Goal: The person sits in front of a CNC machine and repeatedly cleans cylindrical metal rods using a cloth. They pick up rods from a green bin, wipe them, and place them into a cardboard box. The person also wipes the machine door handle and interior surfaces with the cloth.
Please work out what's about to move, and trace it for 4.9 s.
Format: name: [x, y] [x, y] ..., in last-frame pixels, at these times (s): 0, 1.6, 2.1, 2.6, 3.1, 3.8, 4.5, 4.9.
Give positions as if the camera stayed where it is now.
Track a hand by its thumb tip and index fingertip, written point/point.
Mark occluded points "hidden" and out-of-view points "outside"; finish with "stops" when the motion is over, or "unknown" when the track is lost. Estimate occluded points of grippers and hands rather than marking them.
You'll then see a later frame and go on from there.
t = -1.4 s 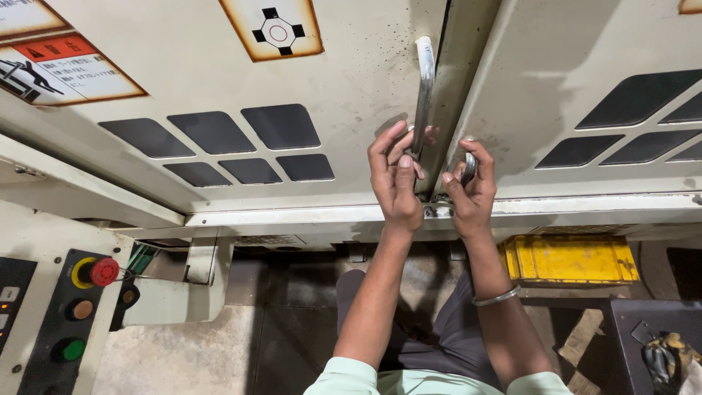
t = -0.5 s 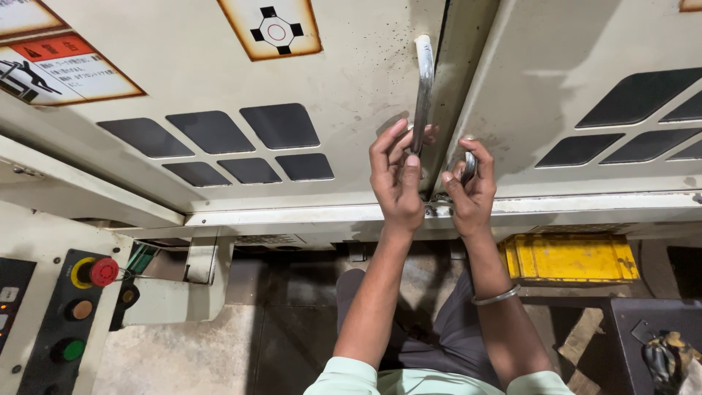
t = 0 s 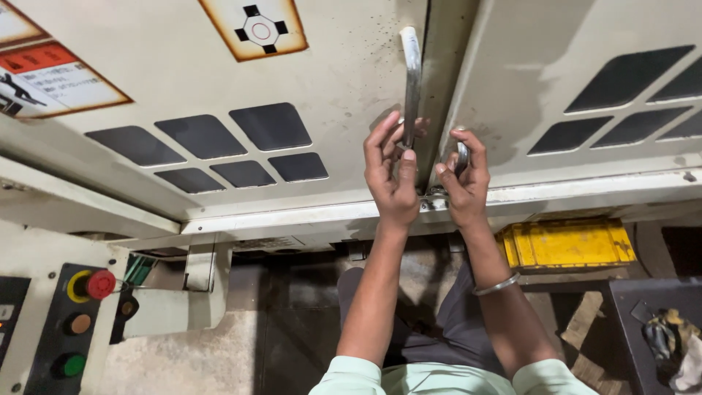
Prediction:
left hand: [409, 150]/[392, 117] [437, 211]/[433, 192] outside outside outside outside outside outside
right hand: [436, 166]/[456, 134] [524, 278]/[548, 254] outside outside outside outside outside outside

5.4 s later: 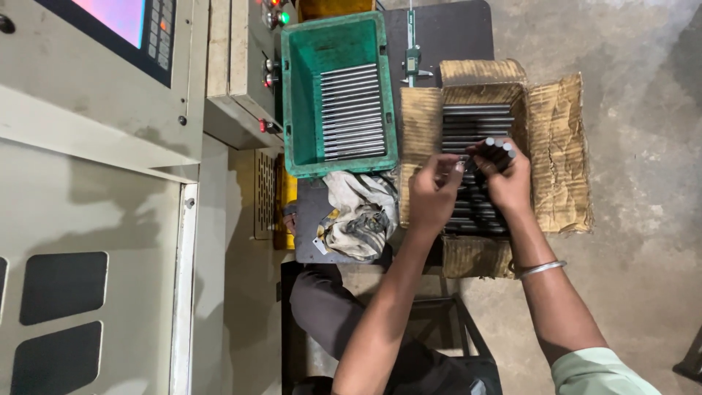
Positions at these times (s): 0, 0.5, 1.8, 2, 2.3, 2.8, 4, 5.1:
bunch of steel rods: [495, 156] [488, 151] [349, 278] [355, 278] [369, 275] [366, 301] [332, 332] hidden
dark steel rod: hidden hidden hidden hidden hidden hidden [342, 312] outside
dark steel rod: hidden hidden hidden hidden hidden hidden [348, 305] outside
left hand: [459, 166]/[456, 160] [450, 167]/[452, 161] [334, 235]/[356, 220] [336, 235]/[360, 221] [348, 231]/[375, 217] [339, 245]/[370, 227] [310, 281]/[337, 261] outside
right hand: [476, 157]/[480, 148] [476, 151]/[475, 142] [414, 208]/[409, 201] [480, 161]/[483, 152] [488, 174]/[475, 161] [374, 279]/[371, 262] [420, 244]/[408, 235] outside

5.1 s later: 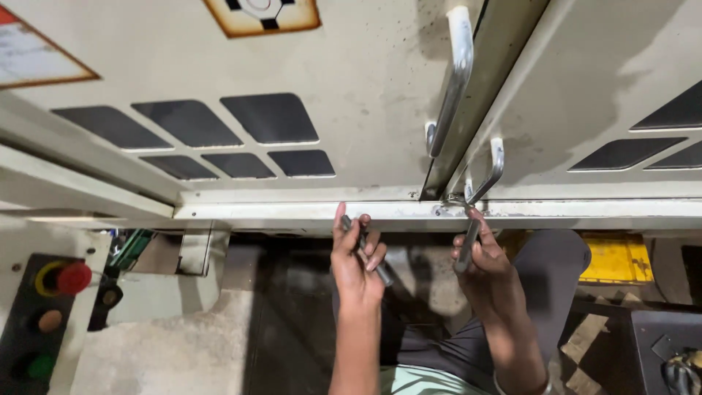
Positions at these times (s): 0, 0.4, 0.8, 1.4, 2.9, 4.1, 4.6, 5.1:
dark steel rod: [367, 251] [395, 219] [412, 214] [442, 233] [438, 245] [416, 236] stops
dark steel rod: [467, 245] [491, 237] [506, 229] [520, 197] [466, 260] [495, 240] stops
left hand: [352, 223]/[344, 203] [366, 184]/[368, 170] [427, 195]/[398, 153] [470, 233]/[463, 200] [440, 201]/[449, 182] [387, 201]/[396, 193] [385, 202]/[392, 193] [383, 204]/[390, 192]
right hand: [478, 248]/[474, 211] [498, 236]/[517, 196] [512, 226]/[546, 182] [513, 198]/[554, 150] [460, 276]/[457, 235] [496, 234]/[544, 183] [495, 234]/[542, 184] [490, 235]/[536, 186]

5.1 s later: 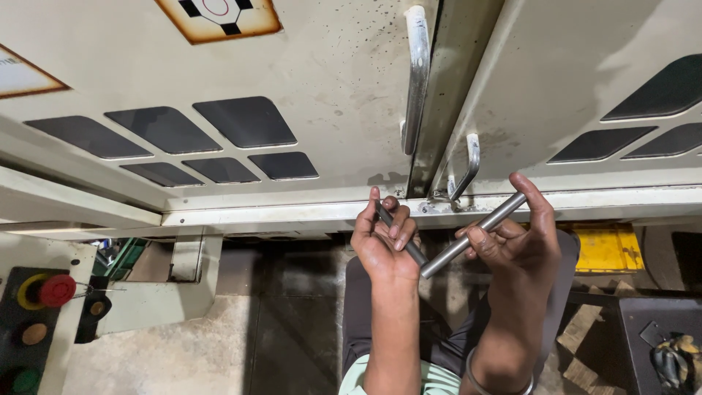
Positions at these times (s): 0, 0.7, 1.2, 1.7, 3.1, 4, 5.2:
dark steel rod: [401, 235] [399, 233] [399, 235] [399, 236] [420, 245] stops
dark steel rod: [473, 234] [473, 233] [478, 232] [487, 231] [498, 233] [498, 231] [496, 237]
left hand: [369, 203]/[375, 191] [365, 203]/[369, 189] [362, 203]/[364, 188] [362, 205]/[365, 190] [399, 199]/[411, 174] [395, 200]/[404, 180] [386, 206]/[402, 183]
right hand: [472, 230]/[514, 179] [471, 228]/[513, 179] [476, 226]/[519, 175] [483, 224]/[529, 179] [486, 225]/[554, 204] [484, 224]/[550, 200] [482, 229]/[550, 206]

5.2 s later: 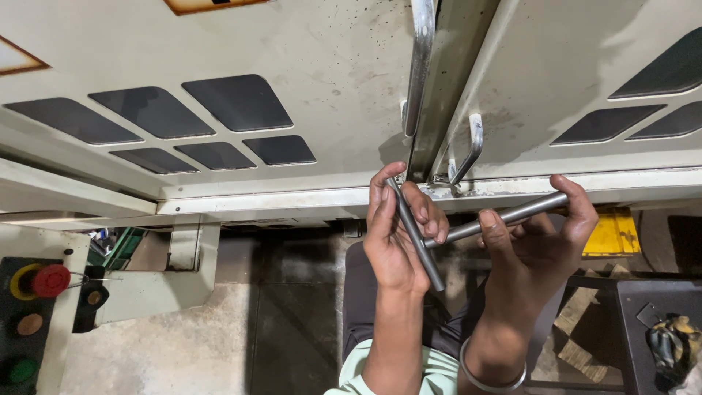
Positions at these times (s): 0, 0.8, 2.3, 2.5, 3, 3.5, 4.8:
left sliding machine door: [211, 76] [211, 76] [211, 76] [211, 76] [207, 44] [192, 40] outside
right sliding machine door: [601, 74] [601, 74] [601, 74] [601, 74] [685, 13] outside hidden
dark steel rod: [416, 234] [414, 234] [385, 229] [361, 203] [384, 162] [355, 141] [291, 193]
dark steel rod: [497, 221] [496, 221] [505, 209] [483, 196] [423, 175] [462, 158] [396, 154]
left hand: [385, 190]/[401, 167] [379, 188]/[399, 166] [351, 190]/[343, 162] [337, 162]/[318, 131] [383, 102]/[405, 92] [369, 115]/[380, 106] [310, 173]/[305, 167]
right hand: [483, 212]/[552, 189] [483, 210]/[550, 183] [497, 204]/[557, 174] [461, 193]/[521, 160] [406, 184]/[417, 148] [445, 163]/[459, 135] [401, 169]/[403, 144]

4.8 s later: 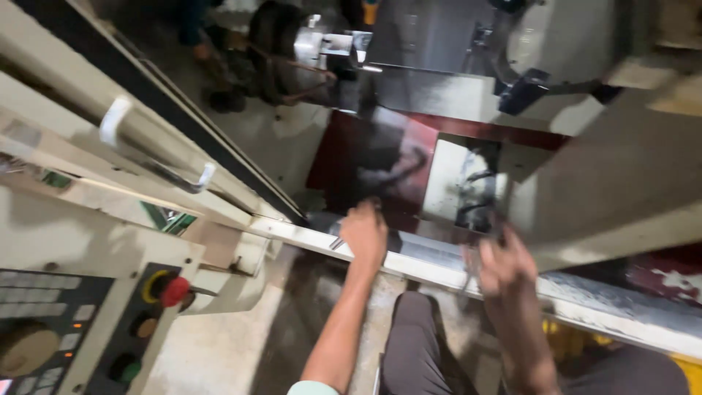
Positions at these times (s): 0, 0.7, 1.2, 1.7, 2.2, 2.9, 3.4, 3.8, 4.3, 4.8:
dark steel rod: [353, 227] [357, 239] [354, 242] [358, 239] [361, 221] [658, 264] outside [601, 162] [601, 301] [611, 305]
dark steel rod: [494, 236] [426, 52] [382, 72] [368, 69] [365, 64] hidden hidden hidden hidden hidden
shiny machined steel rod: [371, 69] [388, 78] [383, 119] [379, 119] [450, 179] [695, 314] [665, 283] [690, 304] outside outside
shiny machined steel rod: hidden hidden hidden hidden hidden outside outside [610, 174] [651, 311] [662, 316]
left hand: [378, 212]/[375, 204] [384, 227]/[383, 215] [388, 228]/[381, 224] [389, 225]/[381, 218] [415, 219]/[380, 200] [693, 256]/[684, 239] outside [616, 171]/[589, 168] [597, 298]/[592, 290] [613, 297]/[599, 295]
right hand: [487, 248]/[495, 218] [448, 41]/[441, 46] [378, 80]/[400, 68] [369, 85]/[390, 64] [443, 155]/[437, 165] [661, 298]/[673, 284] [651, 287]/[666, 284] [666, 287]/[686, 290] outside outside

